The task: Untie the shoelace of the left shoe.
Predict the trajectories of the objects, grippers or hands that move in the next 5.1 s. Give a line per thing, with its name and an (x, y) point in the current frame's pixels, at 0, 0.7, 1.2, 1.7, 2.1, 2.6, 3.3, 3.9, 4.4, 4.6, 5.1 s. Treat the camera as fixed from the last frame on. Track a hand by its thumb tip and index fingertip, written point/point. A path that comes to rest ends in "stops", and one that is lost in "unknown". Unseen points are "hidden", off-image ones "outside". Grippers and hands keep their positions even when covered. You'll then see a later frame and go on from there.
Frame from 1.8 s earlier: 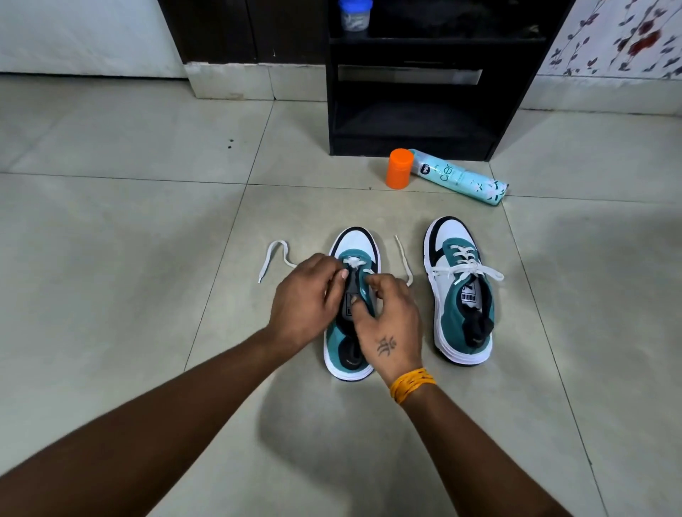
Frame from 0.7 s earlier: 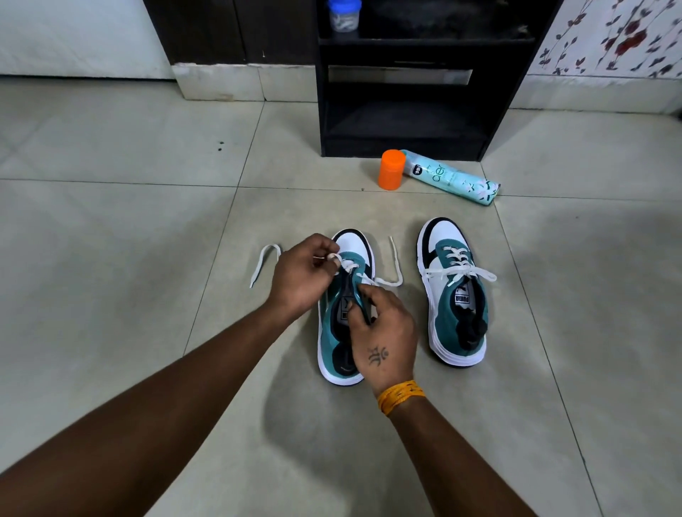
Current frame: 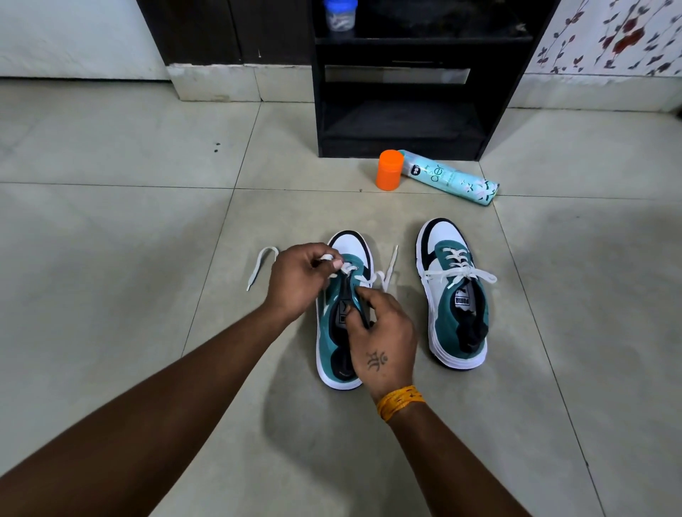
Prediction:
white shoelace: (339, 264) (331, 265) (338, 263) (331, 254) (324, 261) (316, 258) (315, 271) (313, 272) (318, 270) stops
left hand: (336, 259)/(338, 259) (320, 253)/(321, 255) (344, 270)/(347, 260) (343, 262)/(342, 266) (326, 251)/(329, 259) (329, 254)/(329, 259) (323, 279)/(307, 276) (321, 291)/(318, 297) stops
right hand: (353, 308)/(357, 288) (353, 309)/(357, 290) (352, 308)/(358, 289) (353, 309)/(358, 289) (351, 309)/(357, 289) (352, 309)/(357, 290) (353, 295)/(354, 292) (360, 266)/(360, 261) (368, 259)/(367, 256) (381, 256)/(372, 254) (354, 270)/(353, 271)

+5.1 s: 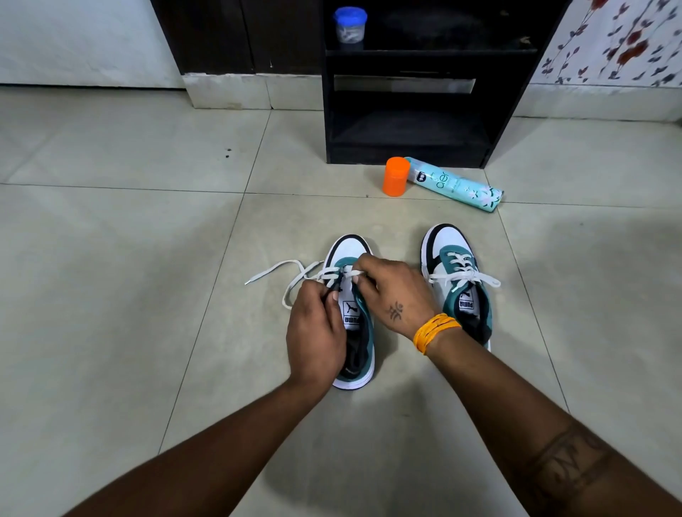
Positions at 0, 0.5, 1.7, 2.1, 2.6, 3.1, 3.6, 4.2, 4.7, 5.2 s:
white shoelace: (330, 273) (332, 272) (349, 269) (349, 270) (347, 270) (349, 271) (365, 266) (364, 267) (370, 260) (376, 263)
right hand: (361, 272)/(361, 273) (374, 281)/(366, 257) (406, 253)/(405, 251) (388, 260)/(392, 258) (383, 265)/(383, 259) (371, 270)/(373, 263) (378, 277)/(378, 269) (385, 276)/(384, 269) (390, 278)/(388, 271) (393, 283)/(390, 277)

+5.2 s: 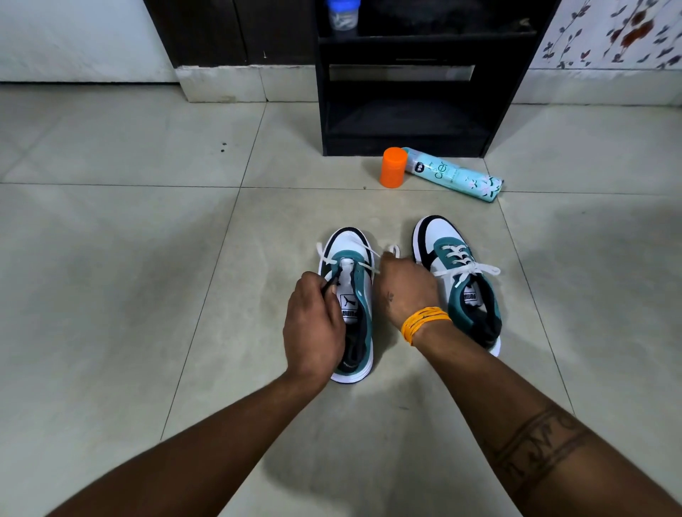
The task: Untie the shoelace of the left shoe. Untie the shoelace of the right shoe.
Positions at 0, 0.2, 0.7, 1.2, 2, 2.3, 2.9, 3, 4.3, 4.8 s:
white shoelace: (373, 256) (378, 256) (379, 258) (383, 258) (406, 294) (432, 178) (585, 95) (594, 82) outside outside
left hand: (326, 287)/(323, 294) (326, 287)/(323, 293) (327, 288)/(324, 295) (339, 286)/(328, 293) (347, 253)/(350, 226) (436, 236)/(435, 194) (560, 58)/(480, 132) (571, 57)/(506, 124) (550, 189)/(569, 193) (570, 223)/(608, 252)
right hand: (390, 275)/(387, 269) (385, 275)/(385, 270) (383, 275)/(387, 264) (383, 278)/(394, 260) (385, 243)/(400, 251) (420, 155)/(420, 162) (509, 208)/(507, 218) (522, 200)/(530, 193) (608, 207)/(614, 207) (602, 249)/(595, 273)

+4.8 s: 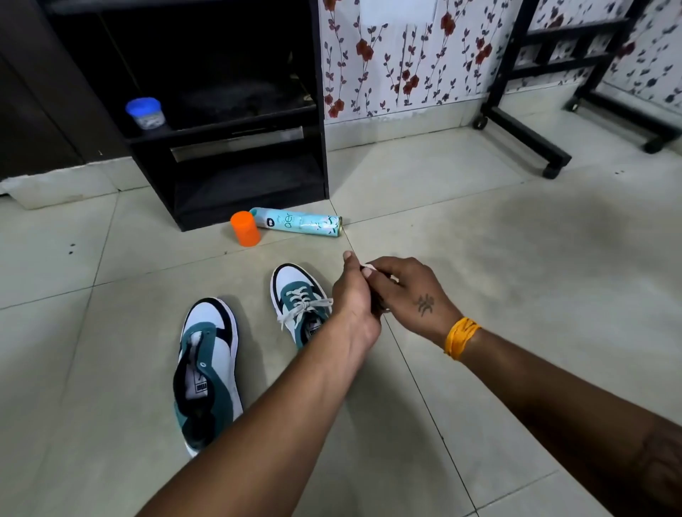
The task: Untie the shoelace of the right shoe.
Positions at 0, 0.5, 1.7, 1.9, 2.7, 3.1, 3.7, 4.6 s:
white shoelace: (369, 270) (398, 291) (412, 319) stops
left hand: (355, 254)/(385, 269) (377, 276)/(405, 283) (388, 299)/(392, 293) (342, 301)/(348, 295) (302, 321)/(300, 321) (273, 330)/(277, 335) (285, 317)/(290, 315) (283, 321)/(277, 310)
right hand: (369, 272)/(372, 291) (401, 313)/(398, 305) (410, 298)/(407, 304) (367, 302)/(365, 305) (311, 302)/(308, 299) (342, 297)/(339, 299) (330, 304)/(330, 304) (333, 299)/(321, 294)

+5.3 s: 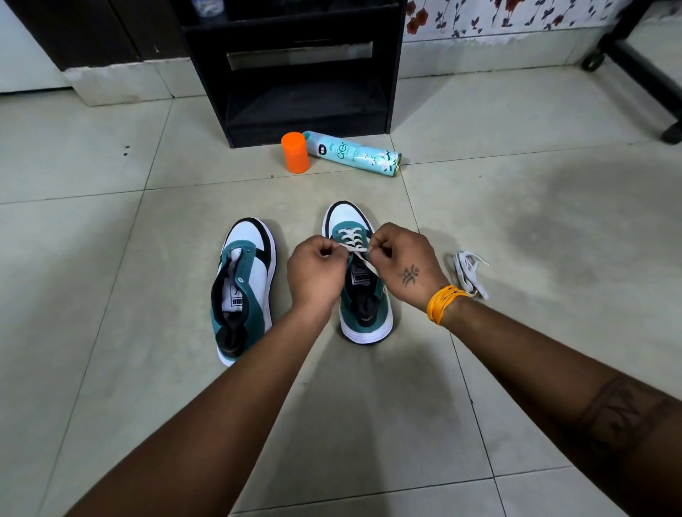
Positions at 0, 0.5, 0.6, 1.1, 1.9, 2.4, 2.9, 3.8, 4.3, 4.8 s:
left hand: (343, 249)/(346, 255) (341, 250)/(344, 246) (337, 251)/(339, 245) (320, 230)/(322, 240) (313, 252)/(286, 232) (350, 268)/(338, 271) (340, 270)/(334, 278) (351, 255)/(354, 253) (334, 257)/(342, 237) (320, 253)/(326, 223)
right hand: (375, 251)/(372, 253) (374, 244)/(375, 248) (381, 243)/(378, 245) (379, 230)/(389, 237) (419, 241)/(413, 261) (365, 265)/(383, 268) (386, 265)/(393, 279) (368, 268)/(382, 268) (376, 272)/(386, 274) (381, 274)/(391, 274)

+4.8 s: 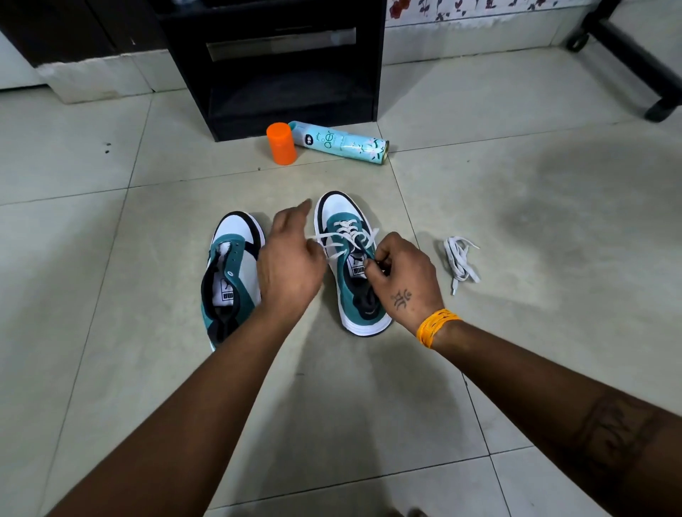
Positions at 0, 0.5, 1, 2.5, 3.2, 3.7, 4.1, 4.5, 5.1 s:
white shoelace: (343, 236) (339, 238) (331, 249) (351, 235) (351, 235) (353, 231) stops
left hand: (310, 243)/(315, 213) (301, 242)/(307, 231) (288, 249)/(293, 244) (330, 260)/(326, 263) (332, 261)/(327, 264) (333, 261)/(328, 264) (330, 251)/(327, 255) (336, 237)/(346, 232) (331, 234)/(332, 235)
right hand: (372, 261)/(382, 261) (371, 261)/(381, 261) (372, 261)/(382, 263) (386, 228)/(387, 229) (375, 237)/(368, 221) (376, 234)/(377, 222) (356, 261)/(371, 253) (362, 263)/(376, 259) (364, 261)/(374, 259)

